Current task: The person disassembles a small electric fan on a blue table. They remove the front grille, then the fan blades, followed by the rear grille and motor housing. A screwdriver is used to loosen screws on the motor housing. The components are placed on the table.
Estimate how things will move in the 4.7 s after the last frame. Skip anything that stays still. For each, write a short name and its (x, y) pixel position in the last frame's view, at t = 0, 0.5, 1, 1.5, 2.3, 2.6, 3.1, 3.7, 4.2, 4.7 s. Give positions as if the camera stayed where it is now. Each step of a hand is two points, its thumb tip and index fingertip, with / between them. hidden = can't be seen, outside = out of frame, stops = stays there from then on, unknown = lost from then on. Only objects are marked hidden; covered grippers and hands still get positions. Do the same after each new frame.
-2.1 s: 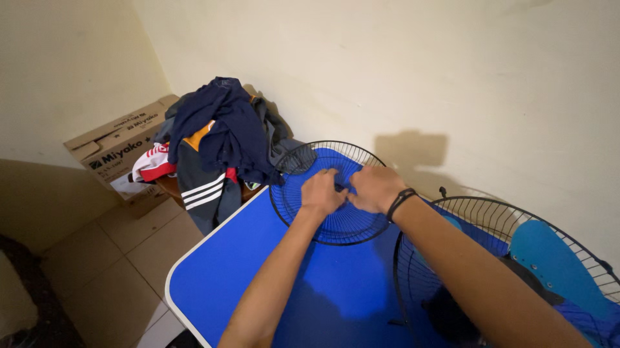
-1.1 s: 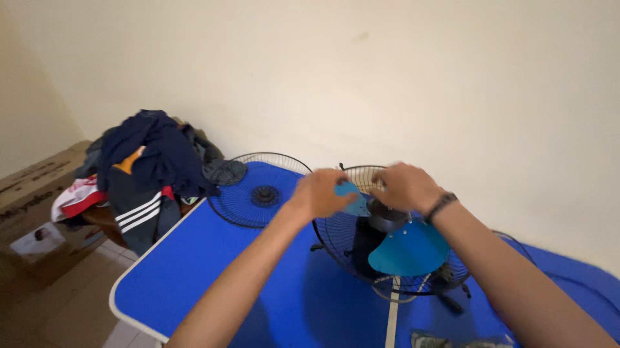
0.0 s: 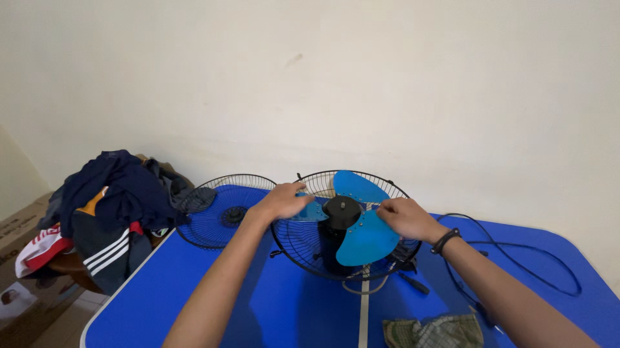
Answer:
blue three-blade fan propeller: (342, 210) (344, 210) (345, 208) (346, 211) (348, 211) (347, 211) (348, 209) (349, 187) (323, 175) (279, 177)
left hand: (316, 198)/(304, 185) (318, 198)/(303, 186) (312, 198)/(305, 187) (317, 203)/(310, 193) (320, 205)/(308, 203) (320, 206)/(307, 206) (346, 197)/(327, 202) (353, 181)/(332, 185) (330, 176)/(305, 167) (266, 168)/(251, 189)
right hand: (379, 210)/(384, 222) (380, 205)/(382, 214) (385, 204)/(386, 215) (381, 204)/(387, 216) (384, 200)/(391, 214) (385, 199)/(391, 213) (346, 228)/(368, 208) (342, 218)/(369, 188) (355, 191)/(372, 161) (309, 180)/(302, 186)

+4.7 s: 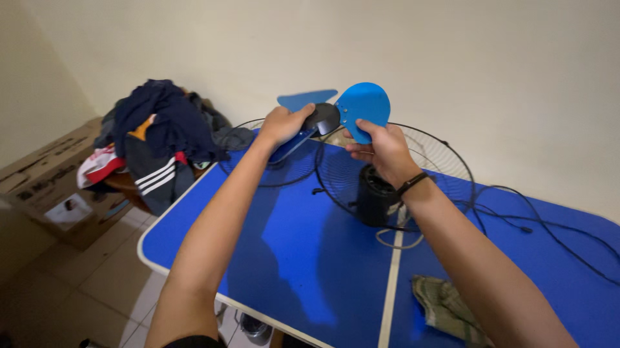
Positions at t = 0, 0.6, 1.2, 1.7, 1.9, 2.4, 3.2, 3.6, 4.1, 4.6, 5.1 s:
blue three-blade fan propeller: (323, 118) (271, 121) (271, 140) (272, 151) (278, 154) stops
black plastic lock nut: (380, 179) (380, 179) (380, 179) (380, 179) (380, 179) (380, 179) (380, 179) (389, 167) stops
left hand: (314, 105)/(295, 126) (258, 136)/(256, 136) (270, 150)/(259, 147) (266, 156)/(250, 154) (257, 146)/(253, 147) (283, 118)/(282, 118) (387, 179)/(385, 166) (392, 182)/(377, 170) (405, 179)/(380, 163) (401, 178)/(378, 170) (394, 179)/(383, 163)
right hand: (360, 120)/(351, 127) (309, 108)/(306, 118) (283, 162)/(285, 144) (288, 136)/(291, 136) (305, 123)/(311, 129) (349, 161)/(357, 148) (404, 189)/(422, 168) (404, 190)/(419, 171) (402, 191)/(419, 168) stops

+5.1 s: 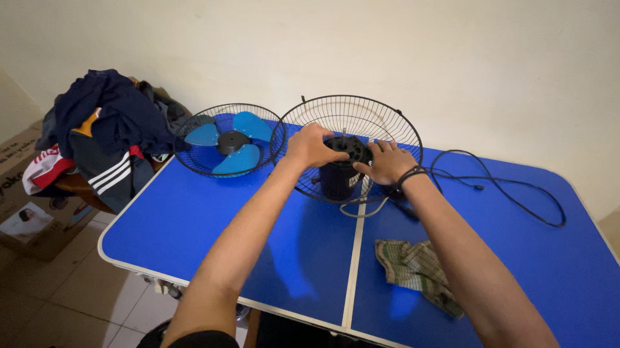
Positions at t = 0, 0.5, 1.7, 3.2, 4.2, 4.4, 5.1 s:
black plastic lock nut: (342, 146) (342, 145) (343, 146) (342, 148) (344, 145) (345, 145) (343, 120)
left hand: (345, 157)/(334, 143) (348, 151)/(329, 142) (350, 156)/(329, 149) (334, 127)/(323, 137) (338, 134)/(331, 137) (342, 135)/(329, 142) (353, 131)/(339, 111)

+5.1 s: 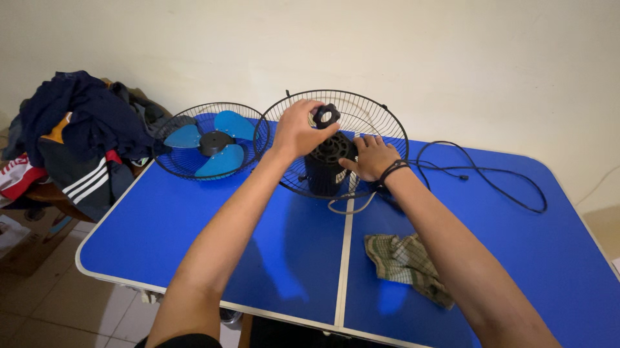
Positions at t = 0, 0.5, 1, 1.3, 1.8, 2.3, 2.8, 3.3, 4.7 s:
black rear wire grille with open hub: (330, 147) (330, 147) (330, 147) (330, 147) (330, 147) (330, 147) (340, 149) (336, 133) (145, 241)
black plastic lock nut: (326, 116) (318, 102) (234, 102) (210, 150) (210, 158) (209, 165) stops
left hand: (337, 127)/(323, 107) (328, 112)/(307, 91) (237, 103)/(221, 113) (213, 155)/(197, 156) (213, 167)/(203, 165) (251, 120)/(249, 123) (294, 131)/(266, 118) (282, 111)/(271, 107) (107, 202)/(73, 218)
right hand: (339, 162)/(356, 137) (324, 161)/(338, 119) (259, 143)/(267, 110) (226, 173)/(229, 146) (225, 186)/(231, 169) (242, 154)/(244, 137) (380, 129)/(395, 115) (408, 120)/(407, 116) (207, 243)/(216, 254)

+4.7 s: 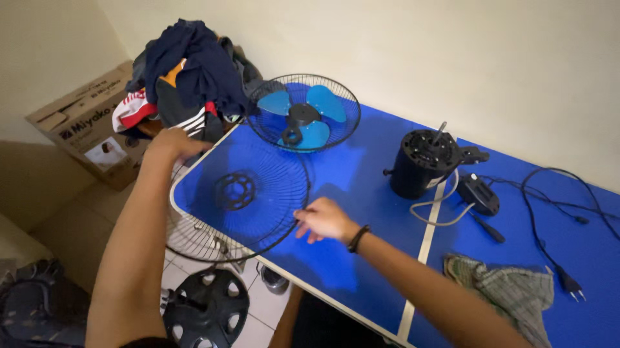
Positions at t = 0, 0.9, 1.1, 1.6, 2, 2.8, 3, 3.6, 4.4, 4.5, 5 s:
black fan motor housing: (421, 164) (421, 164) (421, 164) (421, 164) (432, 160) (427, 159) (427, 159) (427, 157) (435, 159) (438, 159) (439, 172)
black-handled screwdriver: (489, 229) (489, 229) (489, 229) (489, 229) (489, 226) (489, 221) (482, 225) (494, 228) (490, 218) (494, 217) (491, 213)
left hand: (214, 147)/(185, 154) (196, 146)/(162, 129) (230, 131)/(203, 111) (389, 147)/(380, 123) (463, 173)/(431, 125) (439, 190)/(414, 154) (439, 191)/(415, 154) (437, 189)/(411, 154) (475, 165)/(439, 124) (474, 165)/(444, 127) (455, 204)/(464, 161)
right hand: (295, 211)/(299, 224) (288, 182)/(296, 187) (300, 177)/(306, 176) (400, 146)/(403, 136) (511, 191)/(534, 183) (500, 218)/(509, 215) (492, 224)/(499, 220) (511, 219)/(513, 226) (501, 212)/(509, 213) (500, 212)/(508, 211) (502, 208)/(507, 206)

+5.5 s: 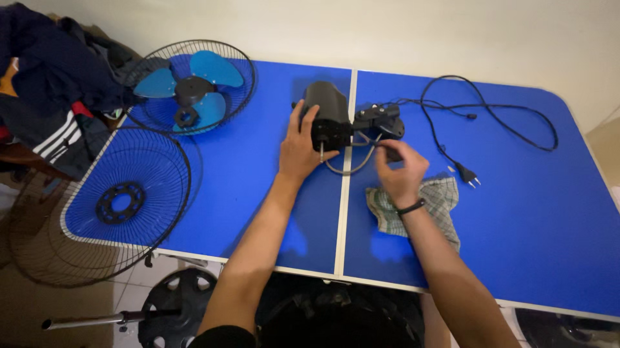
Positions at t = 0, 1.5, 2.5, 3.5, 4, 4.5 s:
black-handled screwdriver: (388, 151) (368, 159) (375, 157) (377, 155) (375, 153) (372, 149)
left hand: (335, 155)/(314, 107) (342, 154)/(313, 108) (359, 164)/(321, 110) stops
right hand: (379, 150)/(383, 143) (361, 157)/(364, 149) (370, 151)/(372, 147) (371, 148)/(372, 144) (365, 150)/(375, 147) (368, 145)/(368, 152)

